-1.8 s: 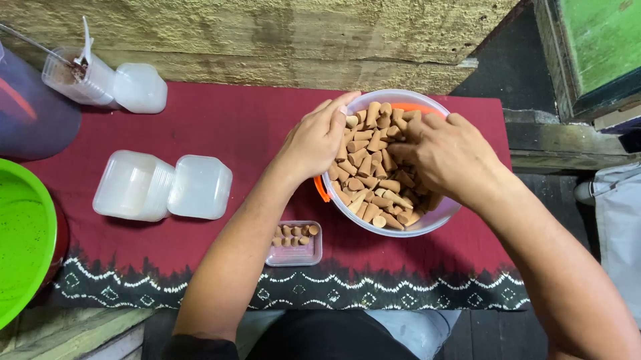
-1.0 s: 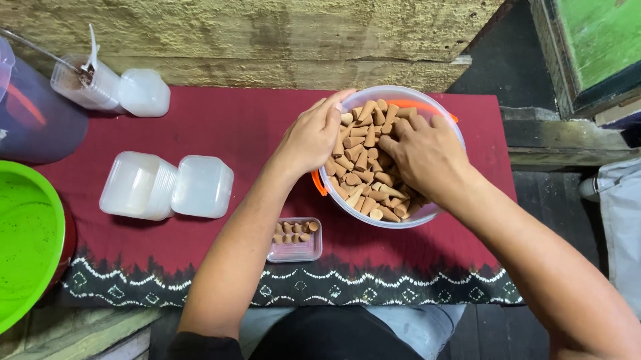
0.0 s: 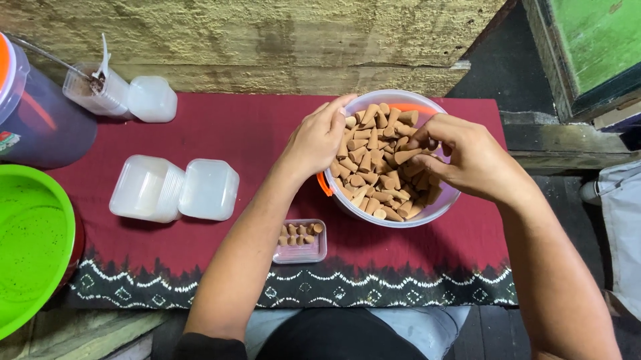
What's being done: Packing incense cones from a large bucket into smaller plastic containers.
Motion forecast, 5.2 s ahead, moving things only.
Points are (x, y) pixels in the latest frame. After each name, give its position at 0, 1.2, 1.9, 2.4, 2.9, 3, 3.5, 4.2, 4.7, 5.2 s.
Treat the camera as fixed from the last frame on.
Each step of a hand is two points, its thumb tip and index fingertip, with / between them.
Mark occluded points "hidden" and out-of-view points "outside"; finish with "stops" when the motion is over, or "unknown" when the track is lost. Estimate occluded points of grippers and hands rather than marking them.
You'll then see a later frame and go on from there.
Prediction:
brown incense cone: (407, 156) (299, 244) hidden hidden (298, 229) (298, 228) hidden hidden hidden hidden
left hand: (340, 112)/(357, 96) (295, 242)/(300, 233) (287, 240)/(288, 225) (292, 242)/(292, 229) (297, 241)/(295, 223) (294, 238)/(294, 225) (260, 235)/(266, 225) (270, 238)/(275, 229) stops
right hand: (418, 162)/(415, 150) (302, 249)/(295, 242) (317, 242)/(323, 239) (319, 246)/(326, 242) (305, 231)/(308, 226) (302, 229)/(305, 224) (304, 237)/(303, 232) (310, 240)/(315, 237) (307, 242)/(314, 238) (316, 245)/(316, 231)

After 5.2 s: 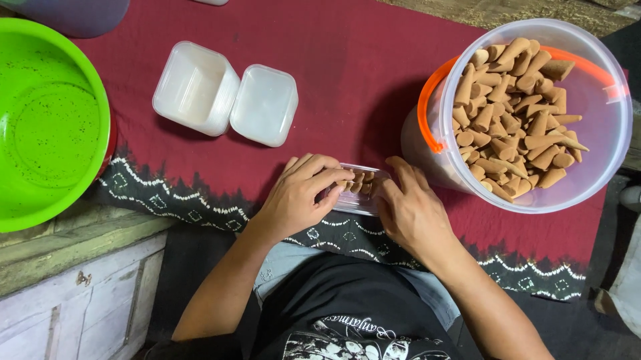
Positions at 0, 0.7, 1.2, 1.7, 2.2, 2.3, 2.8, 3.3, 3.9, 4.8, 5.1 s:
right hand: (381, 200)/(385, 185) (379, 189)/(380, 187) (377, 192)/(378, 187) (377, 196)/(381, 185) (380, 198)/(392, 191) (381, 194)/(394, 186) (375, 186)/(392, 182) (379, 194)/(380, 183) (382, 188)/(386, 184) (368, 189)/(369, 185) (369, 191)/(374, 187)

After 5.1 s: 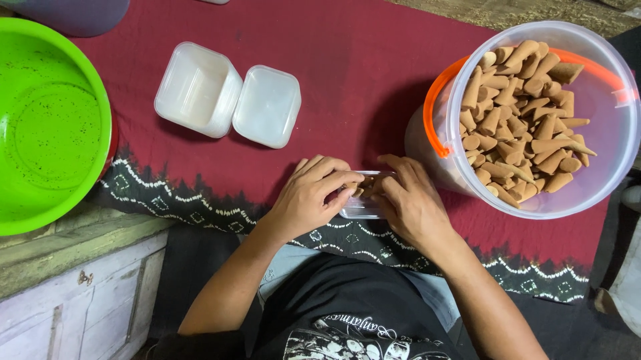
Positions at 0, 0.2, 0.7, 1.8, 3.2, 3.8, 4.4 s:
brown incense cone: hidden hidden hidden hidden hidden (343, 172) (547, 104)
left hand: (352, 189)/(361, 178) (354, 190)/(363, 179) (354, 194)/(359, 184) (347, 185)/(351, 174) (347, 188)/(351, 181) (335, 168)/(344, 157) (526, 117)/(563, 77)
right hand: (373, 194)/(378, 189) (377, 194)/(383, 190) (376, 193)/(382, 187) (366, 188)/(370, 187) (364, 195)/(366, 179) (370, 200)/(369, 182) outside

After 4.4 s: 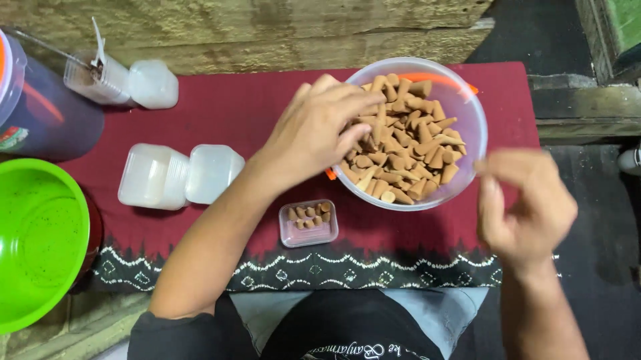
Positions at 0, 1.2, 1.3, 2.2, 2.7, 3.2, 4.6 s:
translucent bucket of incense cones with orange handle: (409, 135) (360, 127) (372, 134) (391, 137) (397, 132) (408, 129) (407, 131)
brown incense cone: hidden hidden hidden (292, 195) (264, 214) (277, 212) (277, 215)
left hand: (369, 130)/(381, 97) (338, 132)/(347, 118) (352, 145)/(349, 120) (301, 202)/(297, 189) (265, 220)/(266, 215) (280, 224)/(281, 221) (287, 224)/(279, 213)
right hand: (492, 173)/(480, 171) (379, 80)/(387, 109) (362, 46)/(372, 79) (383, 41)/(394, 69) (385, 35)/(393, 64) (393, 37)/(398, 44) (436, 146)/(430, 141)

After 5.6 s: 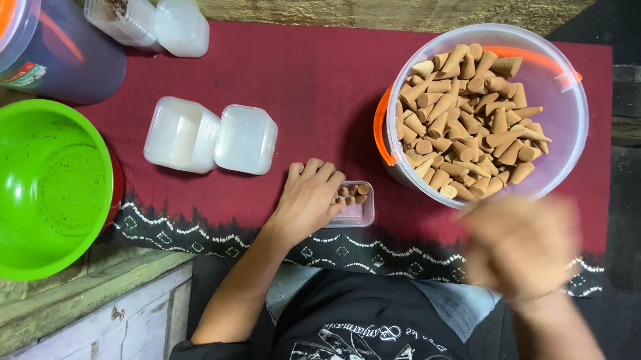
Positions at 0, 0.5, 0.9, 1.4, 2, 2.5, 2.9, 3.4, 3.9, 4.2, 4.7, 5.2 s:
translucent bucket of incense cones with orange handle: (484, 118) (484, 118) (484, 118) (484, 118) (484, 118) (484, 118) (484, 118) (478, 127) (475, 127) (480, 128) (475, 128) (472, 129)
left hand: (341, 205)/(337, 186) (339, 208)/(338, 187) (336, 211)/(340, 176) (319, 204)/(320, 175) (320, 194)/(323, 168) (339, 163)/(348, 155) (458, 121)/(472, 130) (514, 108)/(502, 107) (521, 149)/(542, 129) (491, 134)/(494, 129) (522, 127)/(532, 131) (516, 132)/(542, 124)
right hand: (499, 222)/(464, 214) (346, 232)/(356, 218) (341, 234)/(348, 214) (339, 227)/(339, 208) (346, 226)/(349, 212) (427, 263)/(427, 238) (596, 120)/(628, 74) (584, 102)/(578, 57) (582, 101)/(578, 58) (587, 100)/(583, 55) (589, 100)/(579, 59) (584, 102)/(572, 64)

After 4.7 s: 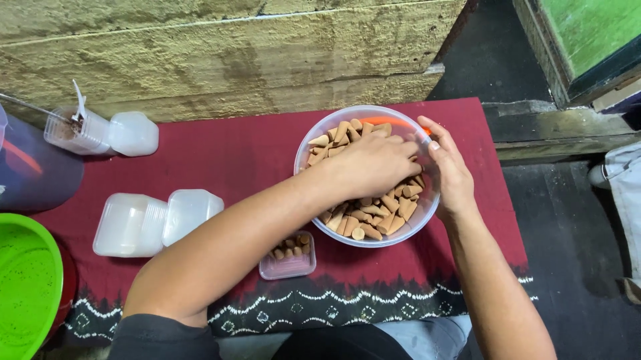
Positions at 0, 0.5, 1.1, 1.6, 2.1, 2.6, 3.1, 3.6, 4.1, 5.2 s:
brown incense cone: hidden hidden hidden (411, 163) (274, 164) (248, 229) (260, 249) (261, 249) (266, 247) (256, 247)
left hand: (403, 169)/(413, 171) (404, 174)/(419, 165) (411, 166)/(410, 163) (397, 171)/(406, 157) (268, 164)/(276, 160) (240, 226)/(247, 222) (262, 260)/(264, 257) (262, 258)/(259, 261) (265, 252)/(263, 261) (261, 253)/(238, 257)

